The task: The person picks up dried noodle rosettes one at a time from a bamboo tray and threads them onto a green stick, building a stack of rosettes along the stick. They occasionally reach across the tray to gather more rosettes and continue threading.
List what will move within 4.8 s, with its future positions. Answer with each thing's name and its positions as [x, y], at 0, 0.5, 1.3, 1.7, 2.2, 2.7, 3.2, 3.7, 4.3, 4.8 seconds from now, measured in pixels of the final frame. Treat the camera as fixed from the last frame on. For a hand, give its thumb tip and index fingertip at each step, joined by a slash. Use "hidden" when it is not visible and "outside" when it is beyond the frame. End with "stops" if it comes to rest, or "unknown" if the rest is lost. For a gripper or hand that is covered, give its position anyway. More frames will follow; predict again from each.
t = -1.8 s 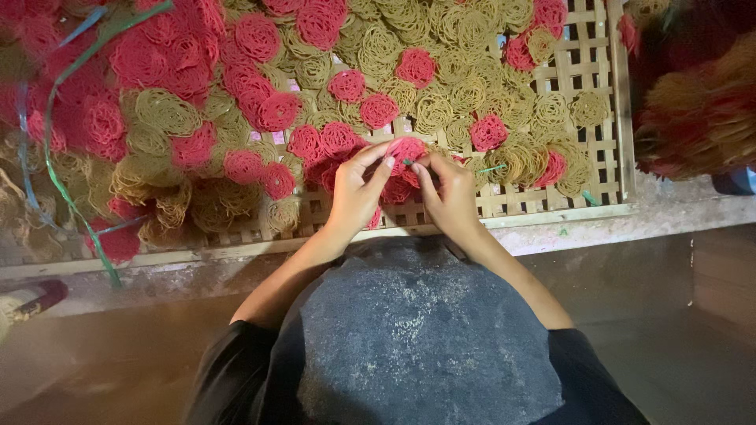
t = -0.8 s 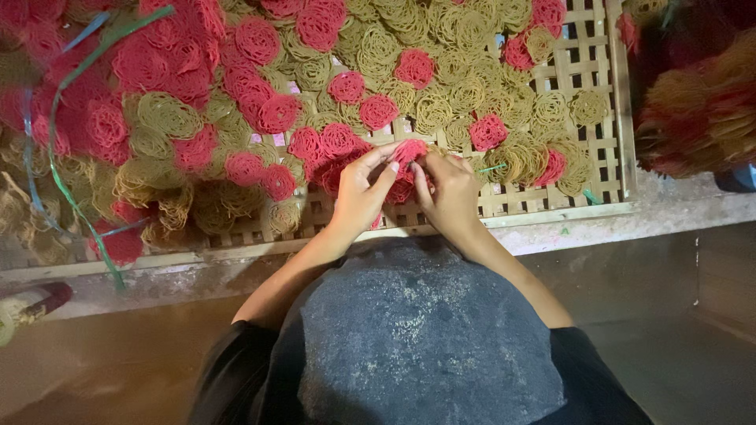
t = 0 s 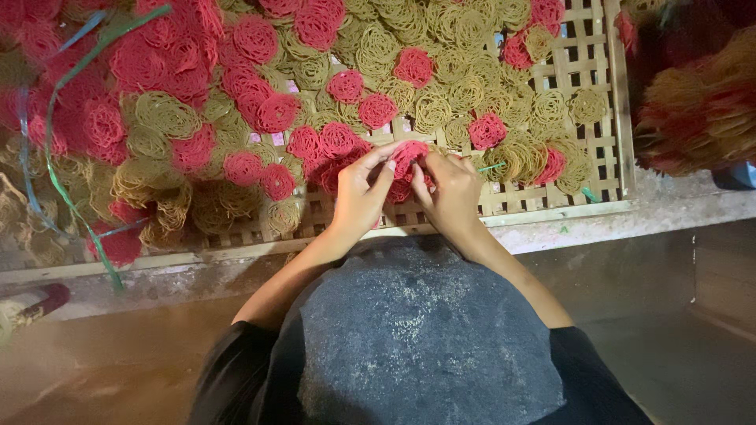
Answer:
green stick with stacked rosettes: [502, 164] [503, 163] [500, 164] [489, 165] [491, 168] [473, 164] [470, 167] [509, 171] [531, 166] [529, 182]
red noodle rosette: [275, 112] [275, 112] [282, 111] [348, 125] [392, 144] [403, 172] [389, 172] [456, 147] [484, 177] [478, 190]
left hand: [394, 164]/[401, 143] [402, 165]/[408, 156] [285, 124]/[266, 92] [347, 141]/[349, 128] [380, 158]/[391, 125] [366, 164]/[375, 153] [357, 179]/[357, 162] [399, 132]/[397, 146] [426, 153]/[421, 163] [404, 201]/[400, 202]
right hand: [415, 168]/[422, 167] [420, 169]/[426, 166] [427, 160]/[418, 160] [394, 169]/[387, 175] [398, 163]/[395, 177] [447, 167]/[450, 143] [570, 189]/[573, 190] [664, 156]/[661, 157] [701, 142]/[698, 141] [665, 159]/[669, 151]

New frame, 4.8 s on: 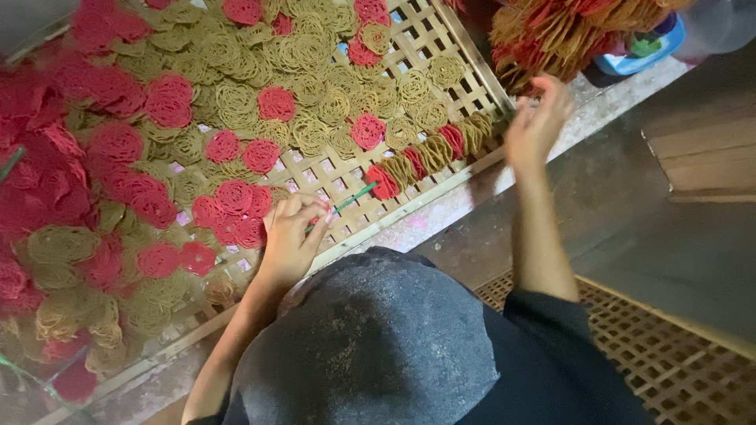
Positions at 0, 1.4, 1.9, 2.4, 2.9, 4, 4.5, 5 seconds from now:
tan noodle rosette: hidden hidden [257, 107] [306, 153] [320, 166] [324, 167] [348, 188] hidden
left hand: [328, 220]/[327, 222] [256, 115]/[257, 87] [259, 109]/[259, 77] [302, 169]/[308, 154] [319, 184]/[312, 159] [322, 189]/[318, 164] [329, 181]/[328, 178] [338, 157]/[329, 125]
right hand: [534, 82]/[535, 74] [342, 178]/[339, 179] [335, 159]/[333, 158] [336, 169]/[337, 166] [336, 169]/[337, 165] [330, 174]/[333, 168] [368, 180]/[357, 169] [369, 162]/[367, 171]

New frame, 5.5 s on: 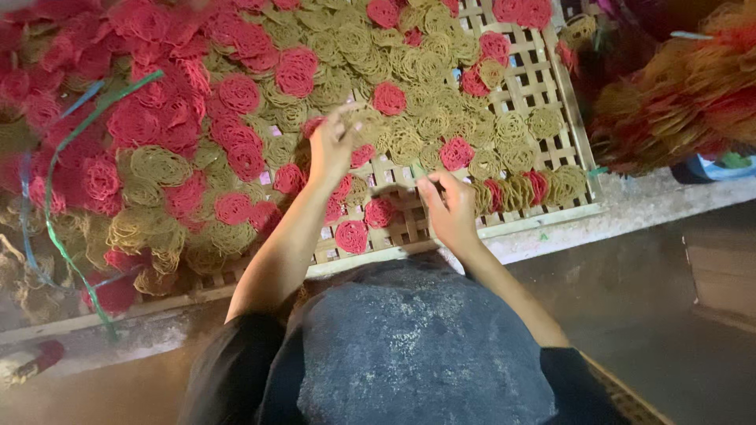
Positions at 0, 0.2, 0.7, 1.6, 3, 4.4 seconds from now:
tan noodle rosette: [360, 123] [388, 153] [398, 165] [407, 179] [422, 183] [436, 197]
left hand: [366, 119]/[361, 97] [375, 152]/[386, 138] [384, 165]/[394, 153] [386, 174]/[403, 168] [405, 186]/[418, 173] [418, 193]/[429, 196]
right hand: [422, 181]/[424, 187] [414, 176]/[417, 182] [414, 179]/[417, 186] [417, 178]/[422, 183] [426, 189]/[441, 168] [425, 217]/[428, 211]

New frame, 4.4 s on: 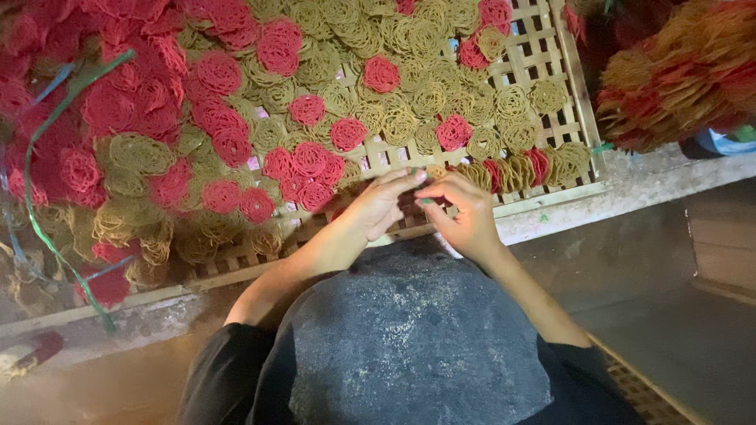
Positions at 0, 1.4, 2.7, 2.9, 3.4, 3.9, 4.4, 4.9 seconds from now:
tan noodle rosette: [432, 179] [437, 190] [441, 192] [441, 195] [438, 186] hidden hidden hidden
tan noodle rosette: hidden hidden hidden hidden [359, 116] [400, 159] [401, 174] [405, 175]
left hand: [415, 175]/[426, 178] [424, 174]/[424, 166] [427, 182]/[429, 175] [428, 186]/[431, 172] [371, 137]/[359, 99] [393, 161]/[390, 146] [395, 173]/[396, 160] [402, 179]/[401, 160]
right hand: [422, 201]/[424, 195] [430, 178]/[431, 172] [447, 170]/[437, 153] [434, 171]/[433, 168] [439, 173]/[438, 167] [427, 177]/[419, 167] [419, 174]/[420, 166] [418, 176]/[423, 165]

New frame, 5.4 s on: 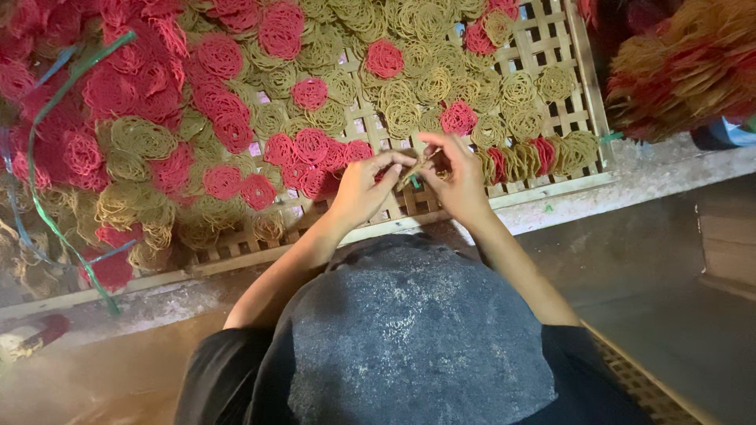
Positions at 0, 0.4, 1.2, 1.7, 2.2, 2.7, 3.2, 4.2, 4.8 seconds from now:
tan noodle rosette: [412, 170] [418, 188] [425, 174] hidden hidden hidden hidden hidden hidden
tan noodle rosette: hidden hidden hidden hidden [333, 112] [396, 156] [401, 171] hidden hidden
tan noodle rosette: hidden hidden hidden hidden hidden hidden hidden [342, 78] [401, 158]
left hand: [397, 173]/[407, 165] [407, 182]/[411, 176] [404, 168]/[406, 162] [420, 174]/[417, 168] [338, 111]/[335, 84] [385, 153]/[391, 146] [398, 168]/[403, 159] [343, 91]/[357, 63] [396, 147]/[404, 143]
right hand: [421, 171]/[422, 140] [432, 182]/[431, 172] [440, 184]/[434, 179] [427, 175]/[430, 172] [424, 173]/[418, 167] [412, 162]/[414, 157] [413, 171]/[413, 155] [426, 163]/[426, 159] [416, 158]/[415, 153]

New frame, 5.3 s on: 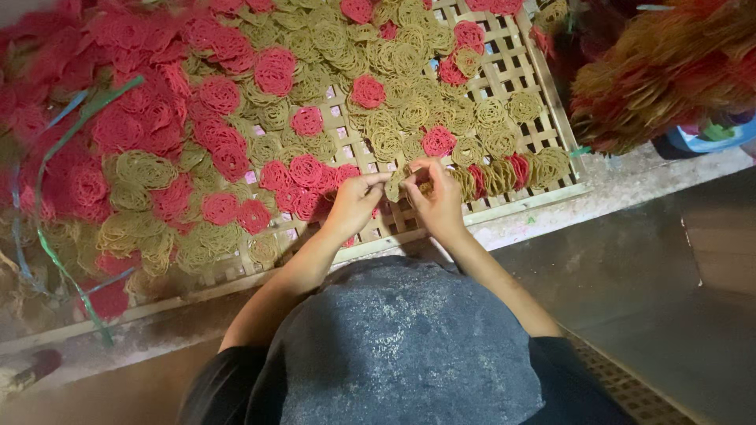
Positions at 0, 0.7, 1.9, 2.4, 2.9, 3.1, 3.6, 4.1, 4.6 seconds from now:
green stick with stacked rosettes: [494, 176] [494, 176] [495, 177] [493, 175] [492, 176] [489, 177] [479, 180] stops
tan noodle rosette: [398, 184] [420, 189] hidden hidden hidden hidden hidden hidden hidden
tan noodle rosette: hidden hidden [257, 87] [371, 169] [387, 190] [389, 200] [411, 195] [408, 196] [403, 199]
overlapping red rosette clump: [274, 71] [274, 71] [279, 62] [298, 115] stops
left hand: [382, 188]/[393, 177] [405, 192]/[398, 183] [277, 80]/[270, 68] [357, 169]/[357, 165] [380, 187]/[387, 180] [385, 196]/[389, 188] [374, 205]/[384, 197] [367, 205]/[375, 200] [369, 206]/[376, 200]
right hand: [405, 181]/[411, 166] [415, 202]/[423, 172] [411, 189]/[411, 185] [395, 187]/[394, 182] [396, 194]/[397, 189] [394, 198]/[398, 196] [455, 214]/[450, 203] [428, 231]/[437, 196] [426, 236]/[422, 199]

